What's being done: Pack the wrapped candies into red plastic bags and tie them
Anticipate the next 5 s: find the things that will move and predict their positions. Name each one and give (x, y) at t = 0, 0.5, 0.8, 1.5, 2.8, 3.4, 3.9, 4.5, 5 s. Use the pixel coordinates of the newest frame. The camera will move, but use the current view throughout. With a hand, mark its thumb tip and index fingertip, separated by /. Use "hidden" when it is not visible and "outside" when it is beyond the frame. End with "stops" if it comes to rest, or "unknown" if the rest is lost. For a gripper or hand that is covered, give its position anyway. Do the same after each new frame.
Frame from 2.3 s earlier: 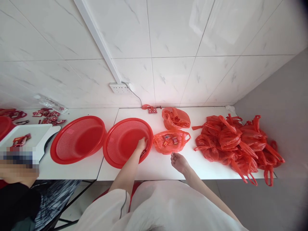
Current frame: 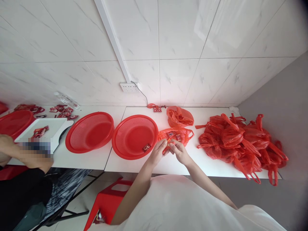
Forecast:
red wrapped candies: (167, 147) (168, 143) (168, 144) (165, 138) (170, 144) (168, 140) (165, 141) (171, 142) (171, 148)
left hand: (167, 141)/(164, 149) (171, 143)/(167, 149) (170, 144)/(165, 150) (168, 138)/(165, 145) (169, 144)/(172, 144) (159, 138)/(164, 139) (165, 145)/(168, 140) (172, 146)/(171, 145) (174, 150)/(170, 152)
right hand: (170, 143)/(173, 150) (171, 143)/(173, 150) (171, 143)/(171, 150) (173, 144)/(169, 142) (171, 146)/(171, 142) (173, 135)/(174, 137) (172, 135)/(169, 136) (175, 142)/(174, 143) (175, 147)/(175, 148)

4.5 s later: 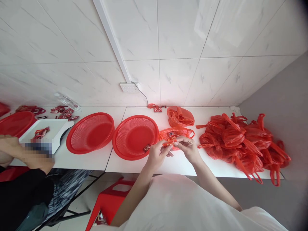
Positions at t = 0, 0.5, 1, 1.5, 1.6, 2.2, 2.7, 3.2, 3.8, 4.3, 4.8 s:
red wrapped candies: (171, 142) (172, 149) (170, 146) (170, 149) (170, 150) (169, 149) (170, 146) (171, 146) (176, 149) (174, 148) (171, 149)
left hand: (172, 146)/(172, 146) (175, 151)/(171, 153) (174, 149)/(173, 146) (172, 150)/(173, 152) (172, 150)/(172, 152) (172, 150)/(171, 151) (162, 140)/(169, 153) (170, 147)/(170, 150) (173, 151)/(173, 154) (174, 151)/(173, 155) (173, 148)/(170, 156)
right hand: (175, 143)/(175, 143) (175, 148)/(175, 148) (176, 146)/(177, 146) (174, 149)/(175, 149) (174, 149)/(175, 149) (174, 148)/(176, 148) (175, 148)/(176, 149) (173, 146)/(172, 144) (176, 151)/(174, 152) (179, 144)/(175, 151) (174, 146)/(176, 155)

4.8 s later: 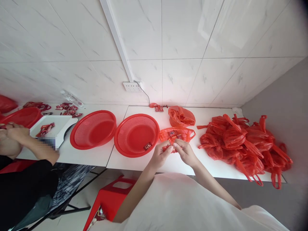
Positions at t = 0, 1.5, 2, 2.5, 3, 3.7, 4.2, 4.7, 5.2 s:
red wrapped candies: (171, 146) (162, 145) (163, 143) (161, 149) (164, 146) (170, 144) (171, 144) (169, 147) (172, 147)
left hand: (173, 146)/(170, 153) (167, 146)/(160, 154) (167, 144)/(166, 152) (161, 142)/(160, 150) (165, 149)/(161, 153) (170, 147)/(166, 152) (169, 147)/(168, 152) (168, 147)/(165, 154) (170, 148)/(167, 154)
right hand: (174, 144)/(176, 152) (168, 147)/(169, 155) (168, 147)/(169, 156) (165, 152)/(167, 159) (165, 152)/(168, 157) (173, 143)/(175, 151) (172, 144)/(176, 151) (170, 148)/(174, 153) (172, 146)/(176, 153)

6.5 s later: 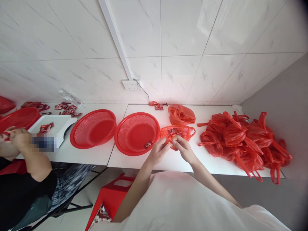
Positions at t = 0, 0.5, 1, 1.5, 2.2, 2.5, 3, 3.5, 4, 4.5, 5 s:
red wrapped candies: (171, 141) (171, 147) (173, 150) (175, 147) (175, 142) (175, 143) (172, 143) (171, 144) (173, 145) (172, 141) (174, 133)
left hand: (171, 145)/(163, 149) (169, 141)/(168, 148) (172, 145)/(167, 152) (175, 148)/(174, 151) (177, 146)/(175, 150) (175, 145)/(174, 148) (175, 144)/(173, 148) (175, 144)/(171, 148) (174, 145)/(171, 150) (173, 142)/(172, 146) (163, 138)/(162, 138)
right hand: (174, 140)/(175, 145) (172, 143)/(175, 149) (173, 144)/(177, 151) (176, 142)/(179, 150) (176, 143)/(178, 147) (175, 143)/(177, 149) (175, 142)/(178, 147) (174, 142)/(179, 150) (174, 142)/(179, 150) (174, 140)/(175, 146) (175, 131)/(177, 137)

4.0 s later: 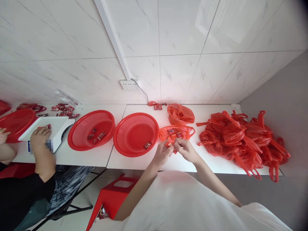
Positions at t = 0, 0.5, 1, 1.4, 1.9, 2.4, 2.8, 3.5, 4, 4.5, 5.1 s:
red plastic bag: (176, 133) (176, 133) (176, 133) (176, 133) (176, 133) (176, 133) (176, 133) (176, 133) (181, 131) (184, 135) (183, 137)
red wrapped candies: (173, 146) (172, 142) (173, 134) hidden hidden hidden hidden hidden hidden hidden hidden
red and silver wrapped candy: (147, 145) (147, 145) (147, 145) (147, 145) (147, 145) (146, 138) (154, 138) (176, 131) hidden hidden hidden
left hand: (173, 145)/(171, 150) (172, 143)/(171, 147) (162, 138)/(161, 138) (145, 140)/(144, 140) (152, 144)/(149, 141) (147, 135)/(149, 136) (156, 139)/(158, 141) (169, 146)/(168, 141) (167, 136)/(167, 132) (169, 136)/(162, 134) (158, 141)/(159, 137)
right hand: (174, 143)/(178, 151) (173, 141)/(174, 147) (174, 131)/(176, 137) (175, 146)/(174, 146) (178, 153)/(177, 154) (174, 151)/(173, 151) (163, 144)/(164, 148) (182, 138)/(182, 137) (196, 130)/(193, 128) (200, 133)/(196, 132) (198, 134)/(194, 135)

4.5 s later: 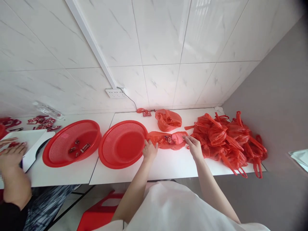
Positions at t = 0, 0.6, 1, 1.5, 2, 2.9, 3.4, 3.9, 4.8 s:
red plastic bag: (167, 140) (166, 142) (166, 142) (165, 140) (162, 137) (161, 146) (162, 147) (165, 151) (167, 144)
left hand: (156, 143)/(150, 141) (146, 148)/(147, 145) (146, 154)/(150, 153) (149, 141)/(150, 141) (167, 140)/(167, 135) (159, 134)/(167, 138) (164, 143)/(169, 145) (160, 141)/(163, 149) (151, 140)/(152, 140)
right hand: (185, 138)/(182, 137) (183, 139)/(180, 139) (184, 134)/(180, 135) (183, 132)/(184, 126) (168, 135)/(164, 135) (173, 150)/(169, 150) (165, 135)/(160, 137) (167, 142)/(164, 142) (173, 139)/(169, 134)

